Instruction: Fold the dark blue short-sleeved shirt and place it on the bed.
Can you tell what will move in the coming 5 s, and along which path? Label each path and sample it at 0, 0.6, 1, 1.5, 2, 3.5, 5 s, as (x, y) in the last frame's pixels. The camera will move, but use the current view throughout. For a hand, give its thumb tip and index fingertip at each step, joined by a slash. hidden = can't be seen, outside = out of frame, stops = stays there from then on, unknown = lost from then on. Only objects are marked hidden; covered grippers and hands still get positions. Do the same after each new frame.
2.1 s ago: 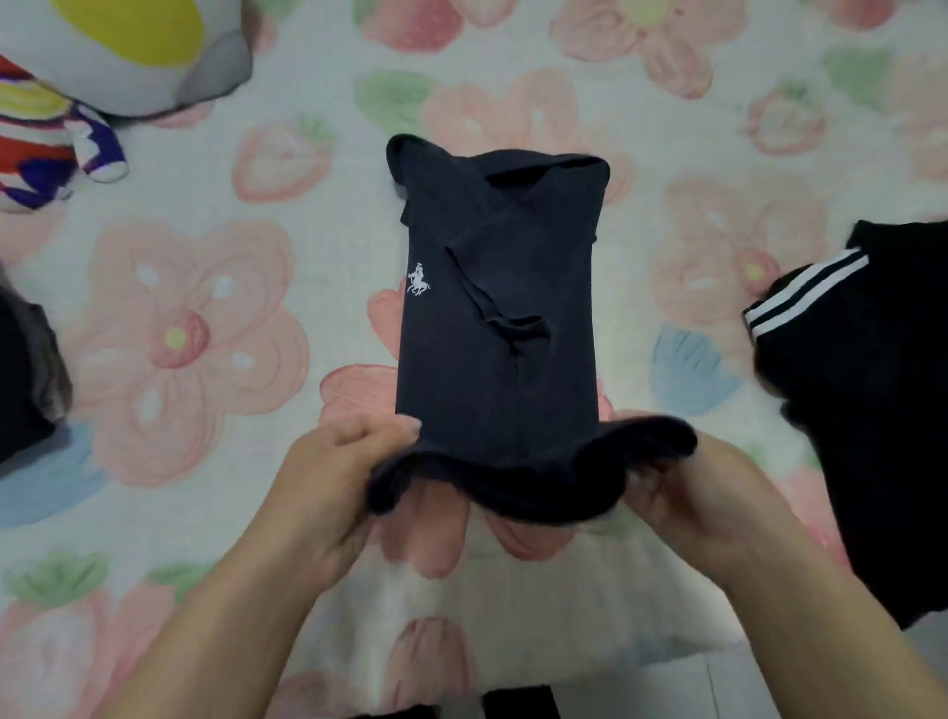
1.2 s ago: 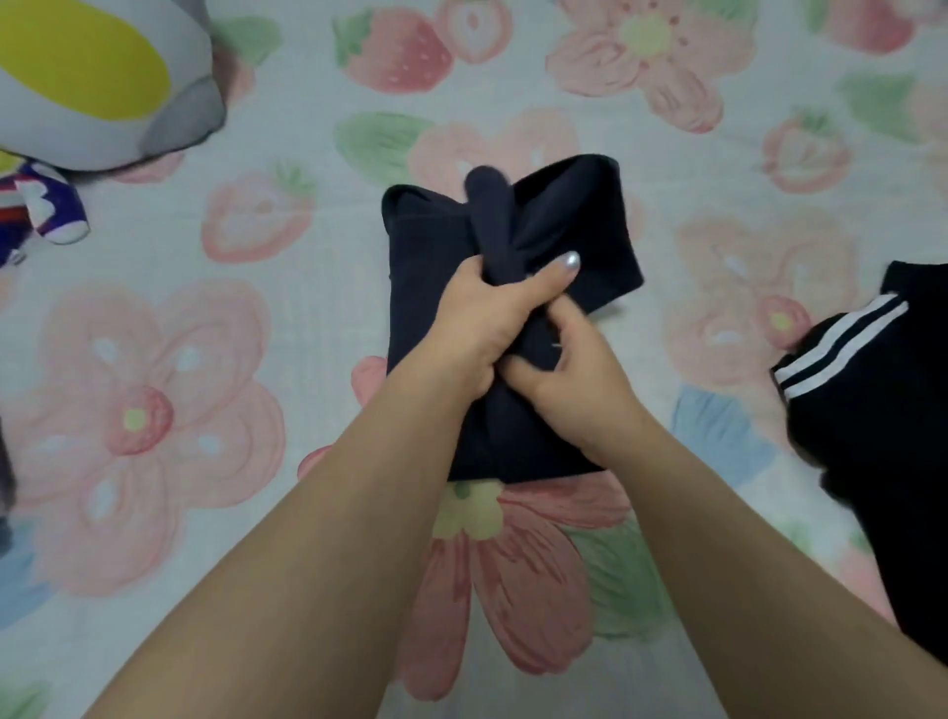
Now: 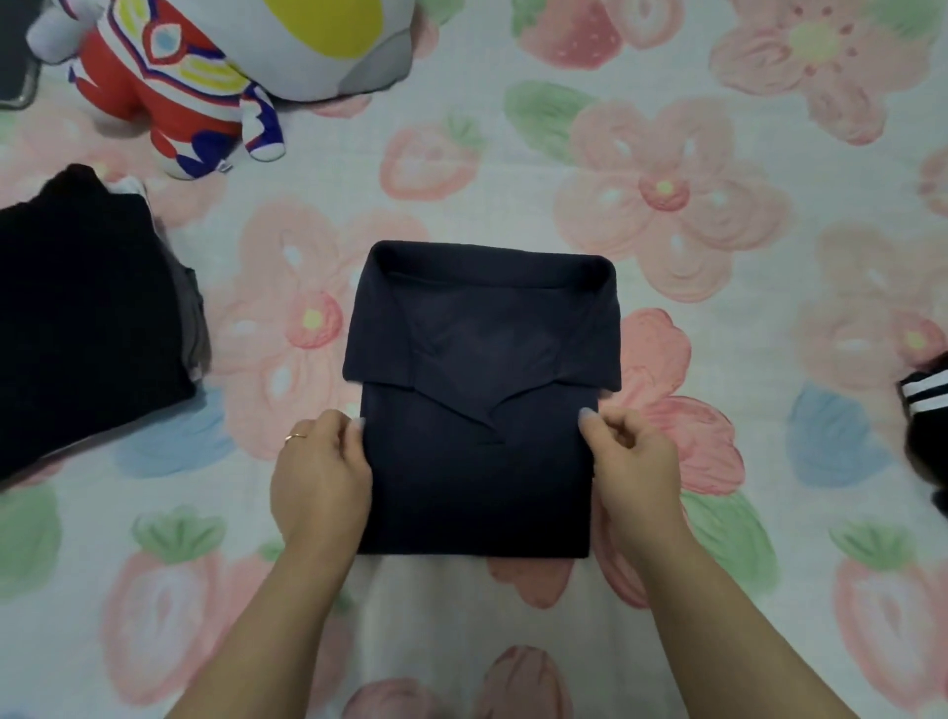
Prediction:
dark blue polo shirt with horse logo: (480, 400) (478, 401) (477, 401) (485, 402) (485, 397) (464, 399) (448, 419)
left hand: (347, 415)/(346, 429) (377, 419)/(375, 439) (381, 428)/(377, 440) (512, 459)/(486, 418) (366, 406)/(365, 436) (360, 520)/(372, 535) (424, 389)/(414, 377)
right hand: (580, 413)/(570, 421) (553, 444)/(533, 464) (548, 442)/(533, 472) (613, 460)/(604, 477) (582, 441)/(579, 463) (551, 520)/(542, 503) (512, 389)/(519, 375)

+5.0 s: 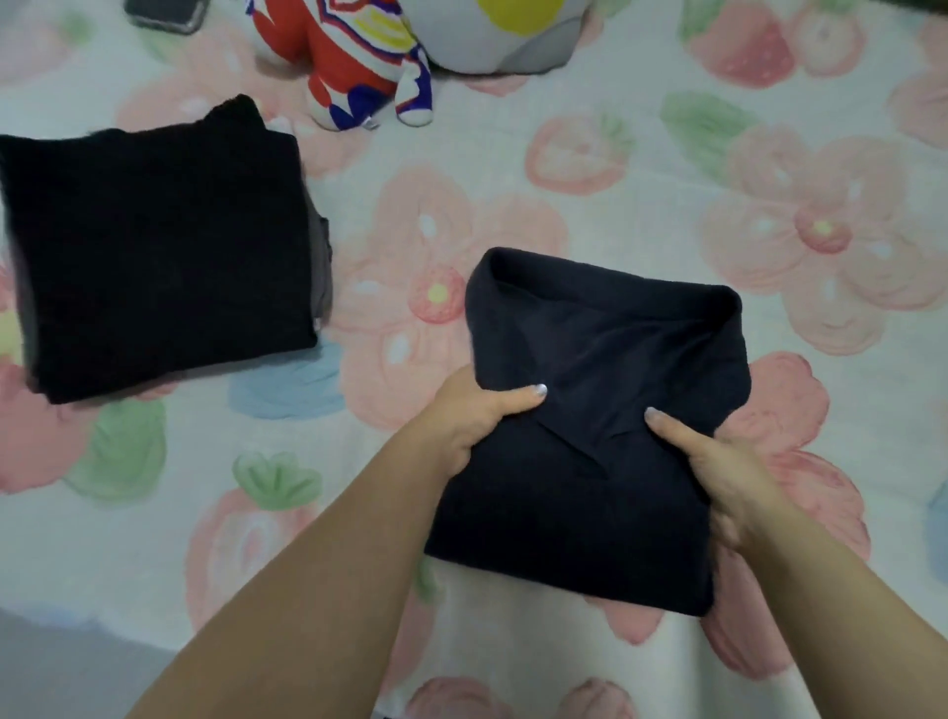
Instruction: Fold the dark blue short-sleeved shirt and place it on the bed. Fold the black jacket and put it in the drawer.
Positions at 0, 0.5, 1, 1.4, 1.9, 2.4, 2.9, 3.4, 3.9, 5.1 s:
dark blue polo shirt with horse logo: (592, 430) (140, 219) (168, 259) hidden hidden hidden hidden hidden hidden hidden
left hand: (548, 391)/(534, 376) outside (219, 336)/(152, 278) (733, 517)/(669, 461) outside outside outside unknown
right hand: (640, 411)/(639, 397) (186, 154)/(208, 127) (303, 332)/(314, 277) (896, 575)/(902, 547) outside outside outside unknown

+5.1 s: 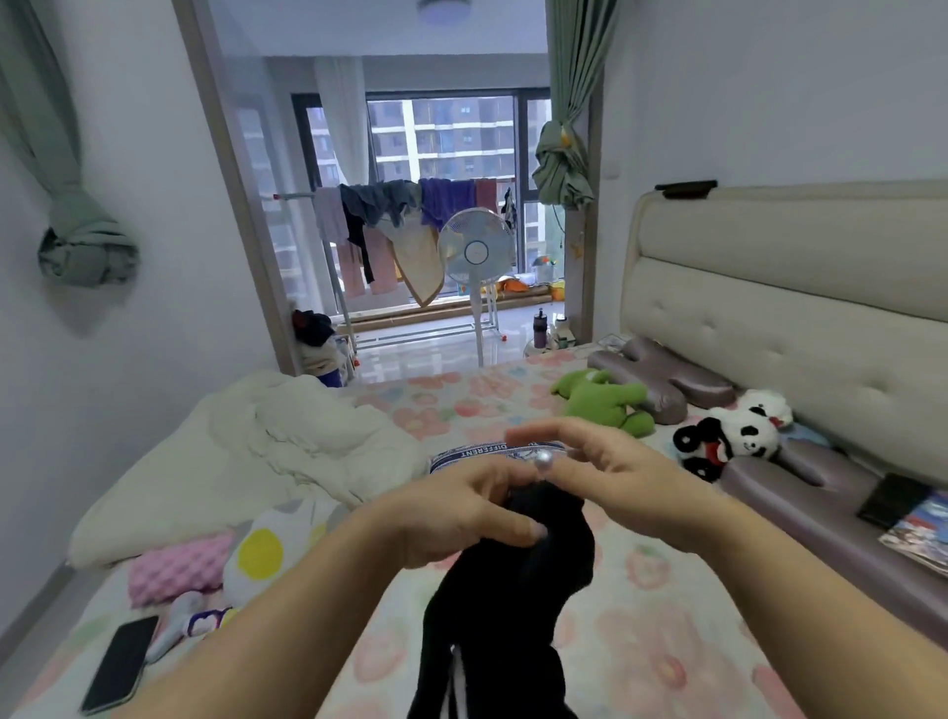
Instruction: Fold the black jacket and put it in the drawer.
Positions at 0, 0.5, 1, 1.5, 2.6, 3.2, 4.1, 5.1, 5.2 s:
black zip-collar top with white stripes: (504, 608) (496, 637) (468, 599) (572, 614) (455, 685) (469, 657) (486, 680) outside outside
left hand: (544, 533)/(580, 509) (421, 519)/(440, 499) (448, 486)/(434, 502) (509, 484)/(516, 512) (348, 638)/(315, 609) (338, 583)/(330, 562) (372, 563)/(353, 569) outside outside
right hand: (522, 459)/(499, 448) (515, 520)/(510, 495) (556, 463)/(535, 459) (533, 478)/(511, 473) (539, 594)/(592, 573) (603, 537)/(594, 499) (580, 540)/(581, 525) outside outside

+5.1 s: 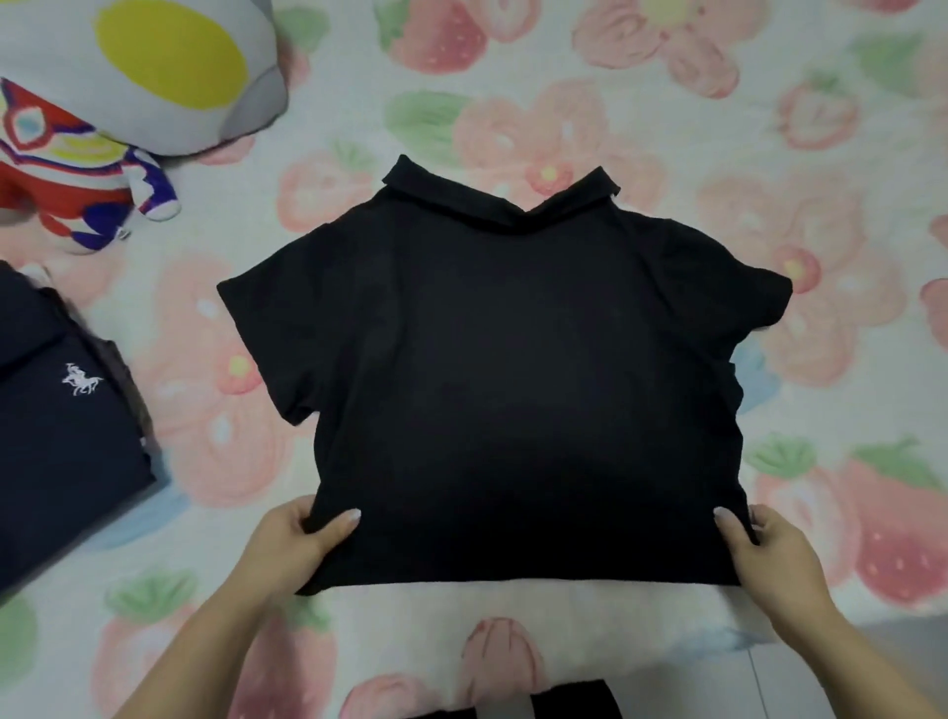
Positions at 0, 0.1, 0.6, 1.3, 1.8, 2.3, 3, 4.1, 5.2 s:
black zip-collar top with white stripes: (521, 388) (525, 390) (534, 381) (521, 426) (496, 439) (440, 402) (442, 423) (559, 425) (535, 436)
left hand: (356, 505)/(350, 528) (317, 475)/(347, 514) (357, 527)/(361, 551) (294, 542)/(247, 544) (297, 391)/(238, 356) (235, 351)/(232, 338) (337, 535)/(323, 505) (526, 405)/(512, 378) (504, 282)/(486, 273)
right hand: (713, 509)/(716, 532) (719, 494)/(721, 518) (719, 545)/(716, 555) (743, 526)/(788, 524) (484, 321)/(489, 287) (373, 209)/(369, 219) (309, 281)/(297, 283) (626, 344)/(640, 309) (547, 604)/(540, 579)

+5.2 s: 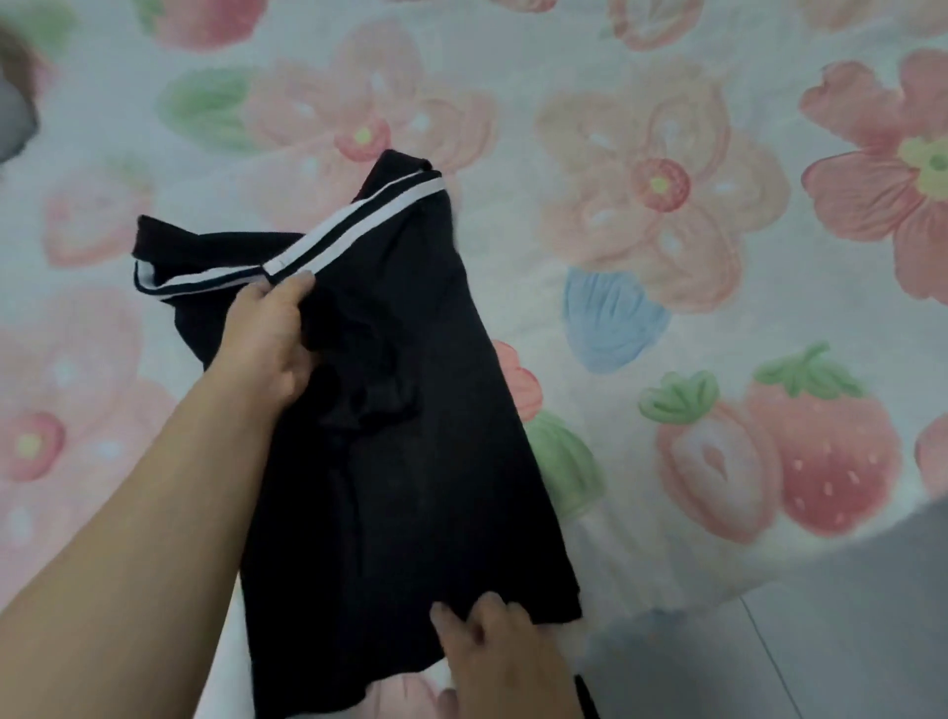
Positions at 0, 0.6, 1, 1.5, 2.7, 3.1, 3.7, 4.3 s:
black zip-collar top with white stripes: (393, 445) (363, 438) (367, 430) (316, 305) (55, 380) (318, 463) (367, 470) (346, 468)
left hand: (320, 274)/(310, 268) (276, 392)/(255, 335) (303, 619)/(204, 548) (227, 280)/(161, 215) outside/(95, 369) (187, 558)/(157, 546) (161, 599)/(166, 614) (166, 471)/(201, 508)
right hand: (431, 642)/(425, 610) (456, 556)/(441, 501) (516, 548)/(519, 535) (375, 231)/(404, 191) (117, 446)/(153, 325) (461, 487)/(463, 460) (484, 470)/(496, 485) (444, 374)/(443, 352)

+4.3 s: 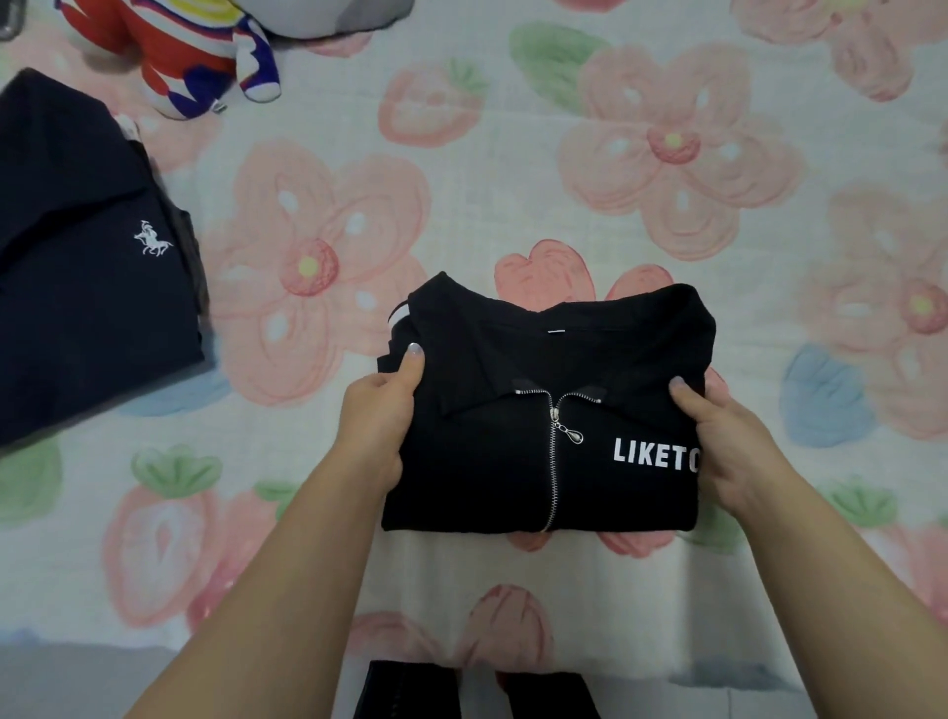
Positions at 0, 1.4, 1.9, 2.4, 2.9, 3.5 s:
dark blue polo shirt with horse logo: (81, 259) (81, 259) (81, 259) (81, 259) (47, 387) outside
black zip-collar top with white stripes: (548, 412) (530, 430) (79, 327) (45, 281) (60, 279) outside
left hand: (412, 342)/(422, 385) (430, 398)/(414, 422) outside outside outside/(8, 308) outside
right hand: (666, 376)/(661, 357) (617, 403)/(612, 408) (207, 252)/(188, 203) (65, 237)/(139, 255) (68, 254)/(125, 254) outside/(181, 711)

